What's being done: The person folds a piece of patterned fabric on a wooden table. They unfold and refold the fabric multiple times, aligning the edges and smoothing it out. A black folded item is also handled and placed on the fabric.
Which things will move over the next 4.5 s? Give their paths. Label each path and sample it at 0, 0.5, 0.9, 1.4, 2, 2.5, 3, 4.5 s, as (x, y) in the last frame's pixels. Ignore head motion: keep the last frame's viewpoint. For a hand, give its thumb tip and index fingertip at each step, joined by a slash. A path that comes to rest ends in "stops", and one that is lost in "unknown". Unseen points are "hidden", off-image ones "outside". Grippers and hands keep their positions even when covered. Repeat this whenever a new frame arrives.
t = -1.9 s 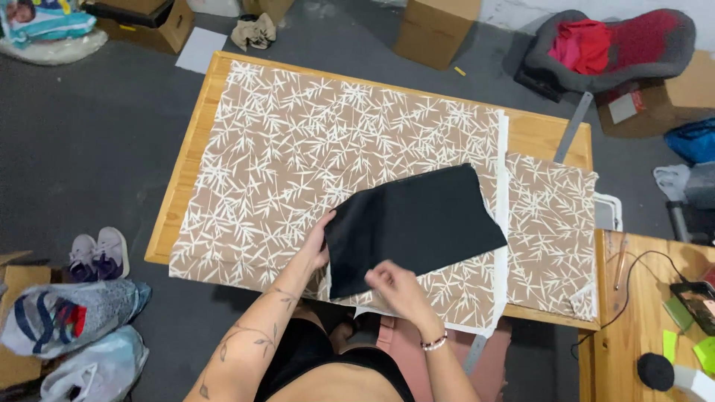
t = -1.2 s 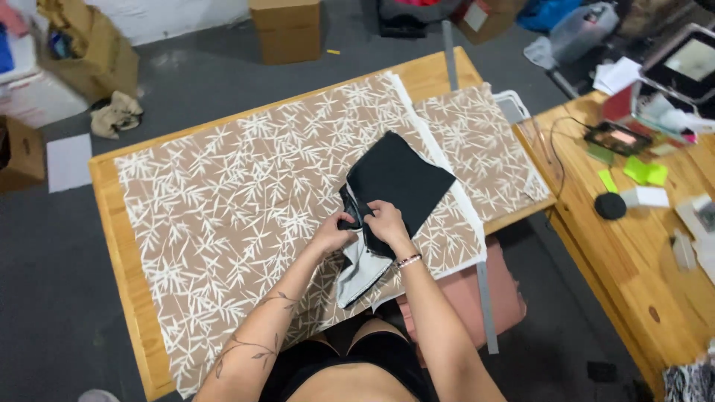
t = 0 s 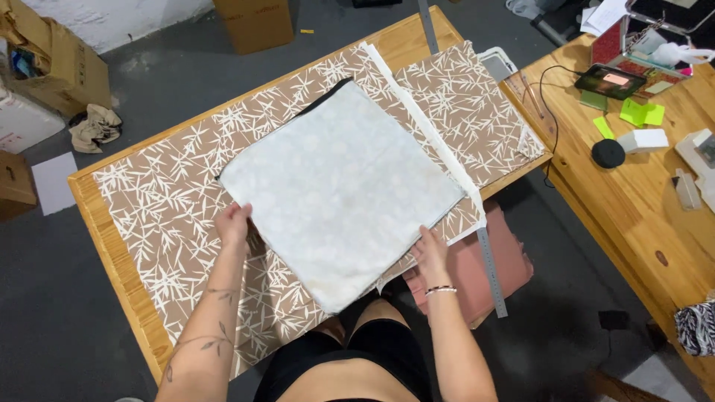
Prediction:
black and white square cushion cover: (338, 195) (318, 196) (315, 184) (315, 184) (315, 184) (315, 184) (315, 184) (307, 208)
left hand: (251, 206)/(244, 204) (306, 248)/(270, 223) (424, 214)/(388, 198) (429, 208)/(398, 195) (427, 210)/(398, 196) (443, 210)/(406, 194) (380, 259)/(355, 240) (242, 257)/(224, 261)
right hand: (422, 226)/(425, 228) (417, 226)/(418, 224) (527, 266)/(516, 264) (644, 217)/(646, 216) (640, 220)/(641, 216) (624, 230)/(631, 220) (533, 242)/(529, 232) (399, 202)/(407, 199)

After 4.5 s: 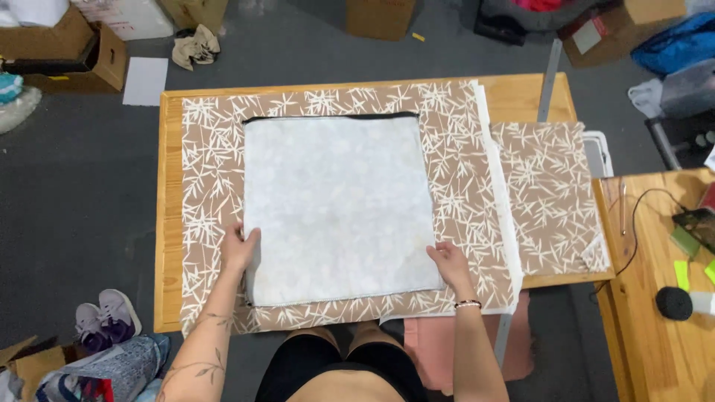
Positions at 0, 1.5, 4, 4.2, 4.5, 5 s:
black and white square cushion cover: (338, 209) (580, 207) (651, 231) (642, 235) (568, 242) (606, 245)
large beige bamboo-print fabric: (229, 201) (348, 203) (352, 201) (366, 201) (365, 192) (439, 164)
left hand: (261, 229)/(243, 224) (448, 267)/(457, 265) (469, 302)/(465, 293) (489, 220)/(479, 230) (467, 181)/(467, 173) (504, 195)/(508, 194)
right hand: (427, 249)/(436, 248) (658, 206)/(662, 208) outside outside (680, 205)/(673, 214) outside

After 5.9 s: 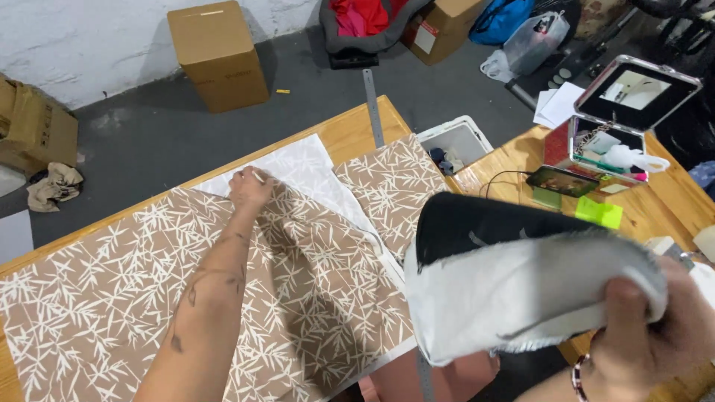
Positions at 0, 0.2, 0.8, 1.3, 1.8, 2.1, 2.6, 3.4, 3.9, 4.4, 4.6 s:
black and white square cushion cover: (520, 279) (490, 287) (485, 275) (388, 268) (290, 238) (275, 260) (271, 271) (263, 268) (271, 260) (274, 250) (273, 249)
large beige bamboo-print fabric: (212, 296) (232, 289) (212, 281) (167, 324) stops
left hand: (273, 178)/(254, 171) (273, 174)/(250, 172) (281, 129)/(291, 129) (292, 224)/(298, 216) (138, 282)/(181, 269) (206, 321)/(203, 317) (213, 332)/(212, 342) (214, 330)/(215, 343) (200, 318)/(204, 326) (207, 311)/(198, 322) (192, 302)/(175, 301)
right hand: (622, 281)/(620, 287) (548, 273)/(560, 268) (544, 261)/(549, 258) (418, 222)/(425, 235) (392, 193)/(406, 183) (364, 243)/(368, 229) (352, 209)/(359, 203) (302, 204)/(302, 184) (320, 176)/(324, 167) (331, 168)/(333, 164) (319, 175)/(327, 162)

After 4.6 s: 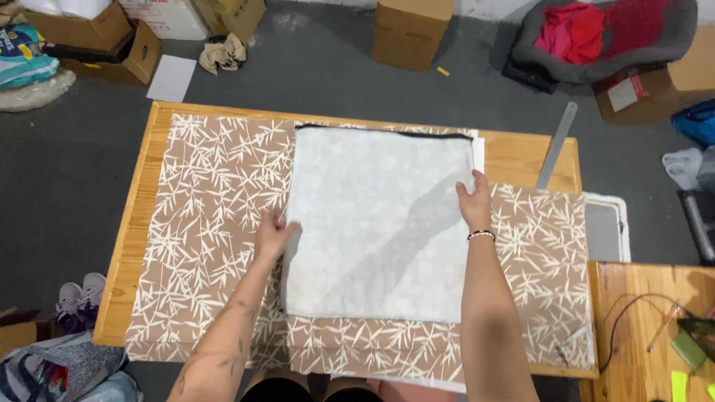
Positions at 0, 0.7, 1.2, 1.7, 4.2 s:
left hand: (298, 225)/(284, 214) (324, 257)/(327, 230) (261, 379)/(278, 353) (195, 367)/(191, 311) unknown
right hand: (460, 181)/(474, 172) (441, 276)/(452, 257) (392, 348)/(420, 334) (330, 335)/(370, 326) (307, 330)/(346, 317)

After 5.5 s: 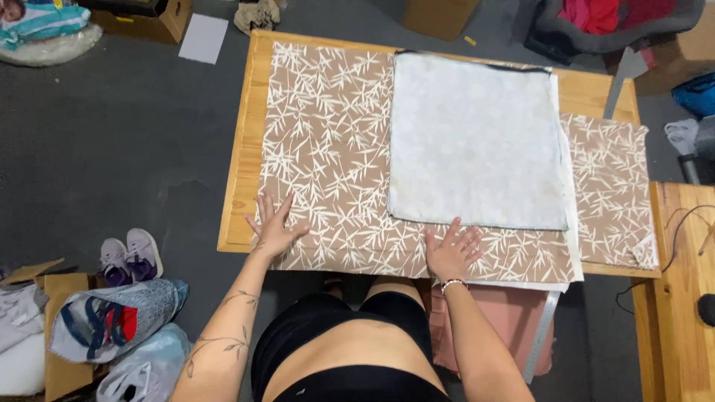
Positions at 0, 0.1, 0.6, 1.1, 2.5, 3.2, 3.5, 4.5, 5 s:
left hand: (312, 228)/(291, 190) (303, 220)/(290, 193) (314, 239)/(312, 231) (236, 295)/(234, 306) unknown
right hand: (428, 227)/(458, 218) (429, 227)/(458, 218) (428, 226)/(458, 217) (430, 226)/(462, 215) (428, 228)/(459, 218) (427, 228)/(459, 218) (428, 227)/(459, 217) (421, 240)/(434, 221) (435, 246)/(440, 226)

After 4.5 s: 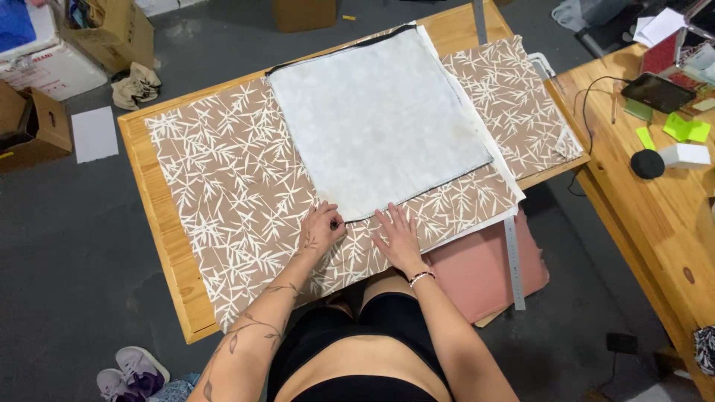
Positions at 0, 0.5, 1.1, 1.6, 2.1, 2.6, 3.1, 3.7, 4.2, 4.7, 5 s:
black and white square cushion cover: (377, 123) (377, 119) (385, 113) (384, 110) (386, 107) (386, 109) (387, 109) (387, 111) (387, 111) (389, 107) (382, 113)
left hand: (344, 226)/(339, 224) (342, 226)/(335, 225) (365, 224)/(348, 209) (350, 230)/(345, 213) (352, 235)/(345, 214) (353, 238)/(344, 217) stops
right hand: (370, 235)/(375, 211) (384, 235)/(381, 214) (474, 172)/(483, 163) (481, 152)/(487, 145) (482, 150)/(488, 145) (482, 152)/(488, 147) (483, 152)/(488, 147) (483, 152)/(488, 147) (483, 153)/(488, 147) (485, 150)/(491, 135) (457, 161)/(447, 151)

